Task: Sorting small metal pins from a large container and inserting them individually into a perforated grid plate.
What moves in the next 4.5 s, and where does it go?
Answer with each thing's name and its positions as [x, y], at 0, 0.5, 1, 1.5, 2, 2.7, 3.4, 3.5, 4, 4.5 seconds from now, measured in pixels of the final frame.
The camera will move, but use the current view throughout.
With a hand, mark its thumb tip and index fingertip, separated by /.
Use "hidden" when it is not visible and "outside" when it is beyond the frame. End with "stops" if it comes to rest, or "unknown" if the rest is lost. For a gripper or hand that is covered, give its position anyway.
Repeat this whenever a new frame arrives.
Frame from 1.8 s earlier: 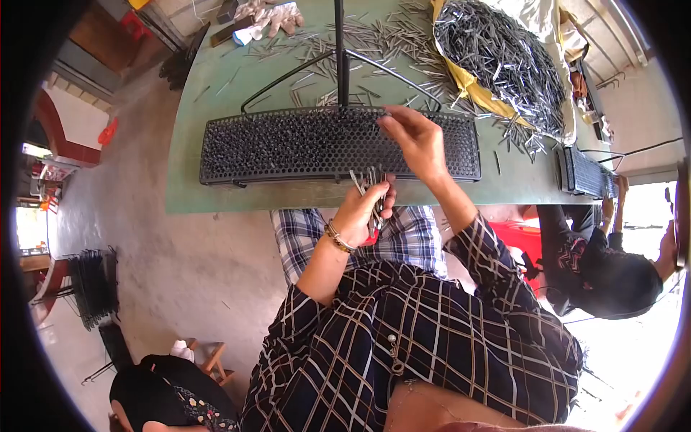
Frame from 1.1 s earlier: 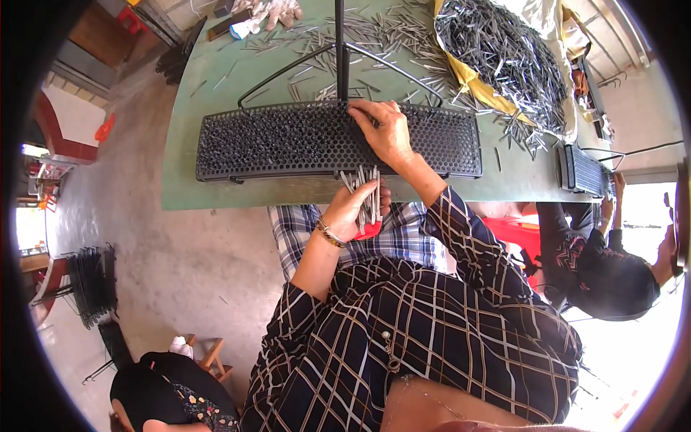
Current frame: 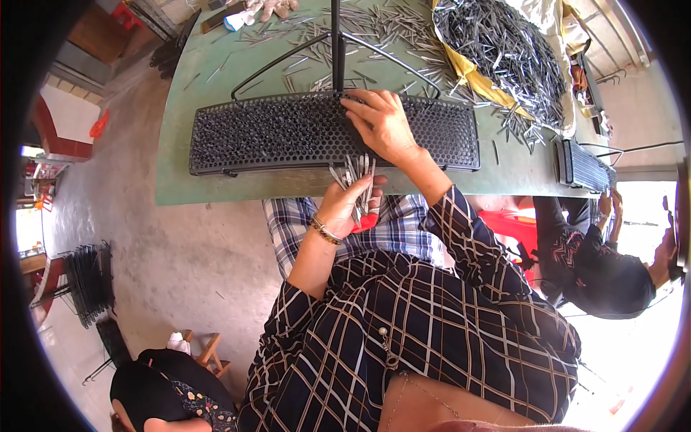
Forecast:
single metal pin: hidden hidden hidden hidden hidden hidden hidden hidden [361, 152] [381, 129]
left hand: [370, 179]/[377, 178] [373, 167]/[379, 164] [369, 173]/[376, 173] [367, 174]/[375, 172] [365, 168]/[371, 164] [367, 171]/[373, 169] stops
right hand: [352, 115]/[350, 105] [375, 141]/[374, 141] [355, 106]/[356, 94] [357, 110]/[355, 99] [365, 140]/[366, 134] [367, 103]/[367, 96] [368, 108]/[368, 102] [365, 113]/[365, 106] [370, 123]/[372, 117] [388, 111]/[387, 110]

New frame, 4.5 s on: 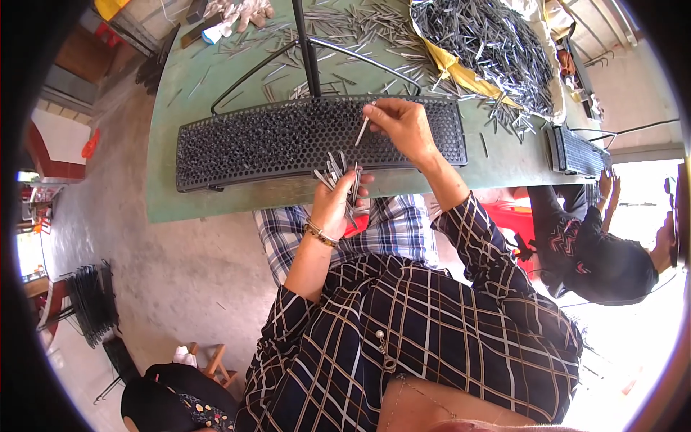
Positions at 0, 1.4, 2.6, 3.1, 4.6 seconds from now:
bunch of metal pins: [340, 178] [349, 179] [341, 166] [354, 172] [360, 178]
left hand: [352, 172]/[359, 171] [364, 175]/[370, 173] [352, 151]/[354, 154] [366, 165]/[372, 170] [369, 175]/[376, 177]
right hand: [366, 112]/[367, 111] [357, 122]/[347, 110] [377, 212]/[359, 201] [391, 122]/[391, 102] [384, 106]/[384, 101]

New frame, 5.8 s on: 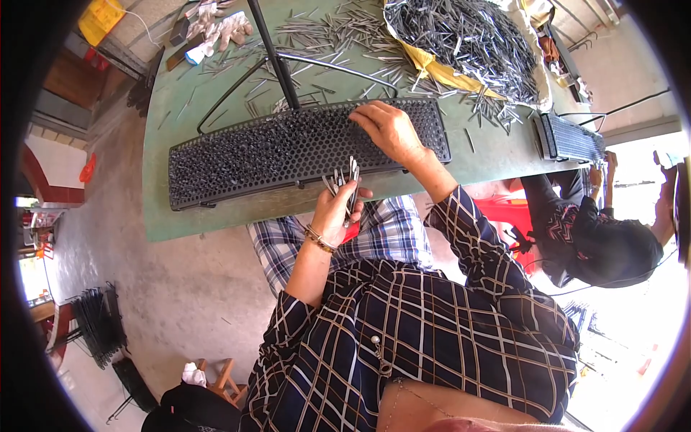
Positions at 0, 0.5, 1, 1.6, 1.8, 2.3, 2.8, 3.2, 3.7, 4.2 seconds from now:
bunch of metal pins: [345, 184] [348, 184] [340, 183] [326, 194] [327, 194] [326, 193] [316, 189] [320, 189] [324, 193] [327, 196]
pair of metal pins: hidden hidden hidden hidden hidden hidden [324, 170] [329, 161] [316, 134] hidden
left hand: [353, 181]/[360, 182] [357, 182]/[363, 182] [352, 180]/[355, 179] [336, 189]/[342, 188] [336, 189]/[343, 187] [336, 188]/[343, 186] [326, 182]/[332, 179] [334, 182]/[338, 179] unknown
right hand: [357, 121]/[358, 113] [353, 127]/[352, 119] [344, 152]/[345, 153] [303, 127]/[303, 121] [299, 126]/[299, 120] [296, 140]/[292, 131] [318, 143]/[319, 137] [323, 140]/[325, 139] [308, 126]/[309, 121] [310, 140]/[307, 129]

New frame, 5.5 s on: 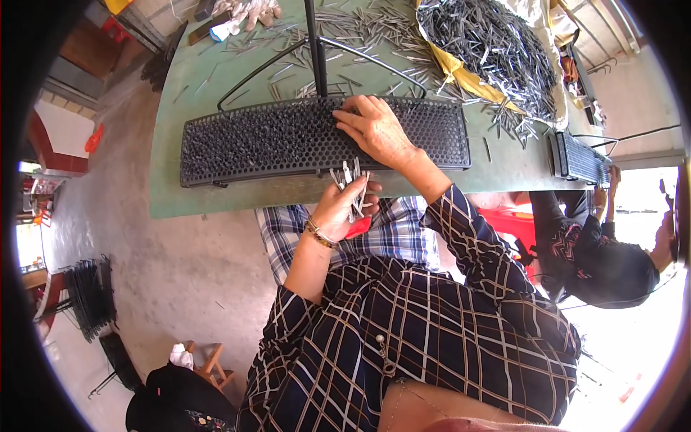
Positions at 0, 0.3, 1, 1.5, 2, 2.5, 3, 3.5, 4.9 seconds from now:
left hand: [362, 177]/[371, 178] [363, 176]/[371, 176] [365, 174]/[372, 173] [368, 179]/[374, 176] [364, 178]/[367, 169] [364, 175]/[368, 168] [364, 179]/[369, 175] [364, 180]/[371, 176] [350, 175]/[359, 171]
right hand: [344, 126]/[340, 114] [350, 124]/[344, 112] [370, 122]/[370, 123] [353, 124]/[353, 114] [360, 141]/[367, 135] [373, 143]/[373, 139] [371, 114]/[372, 105] [368, 123]/[368, 114] [335, 118]/[337, 110]

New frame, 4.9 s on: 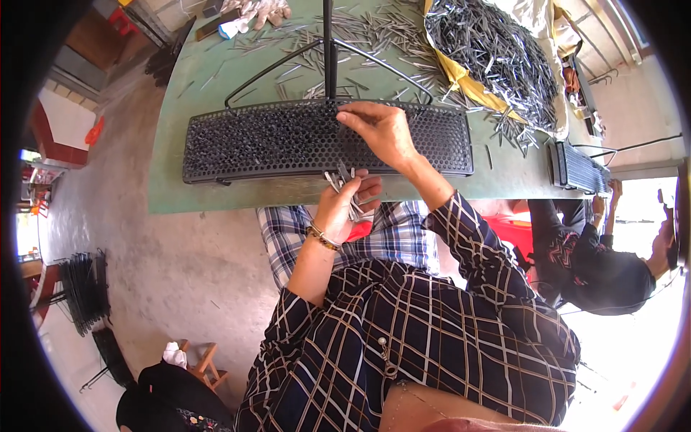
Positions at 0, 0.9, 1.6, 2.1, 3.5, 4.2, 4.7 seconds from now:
right hand: [343, 120]/[345, 112] [335, 137]/[334, 127] [360, 138]/[362, 138] [348, 121]/[349, 115] [344, 133]/[347, 126] [372, 203]/[357, 187] [365, 160]/[362, 150]

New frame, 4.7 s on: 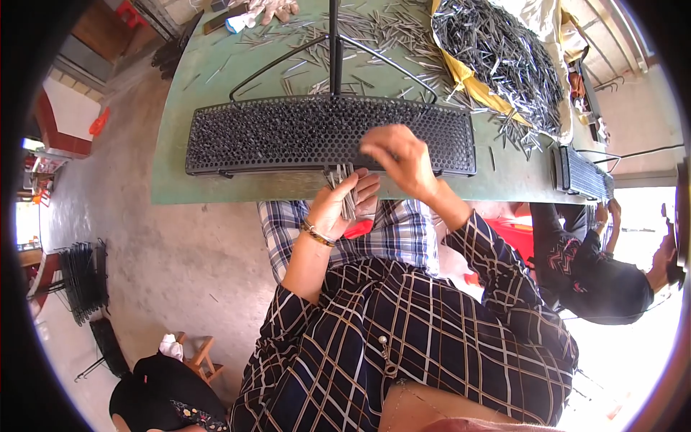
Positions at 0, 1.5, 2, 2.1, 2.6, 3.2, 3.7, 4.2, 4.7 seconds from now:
bunch of metal pins: [343, 186] [344, 183] [344, 178] [341, 173] [339, 172] [346, 172] [351, 180] [351, 185] [353, 185]
pair of metal pins: hidden hidden [361, 173] [360, 167] [356, 161] [365, 174] [370, 151] hidden hidden
right hand: [368, 157]/[365, 146] [358, 158]/[357, 154] [363, 153]/[361, 151] [363, 154]/[361, 150] [364, 159]/[361, 152] [368, 164]/[369, 162] [371, 137]/[371, 132] [364, 121]/[364, 113] [363, 130]/[362, 118]

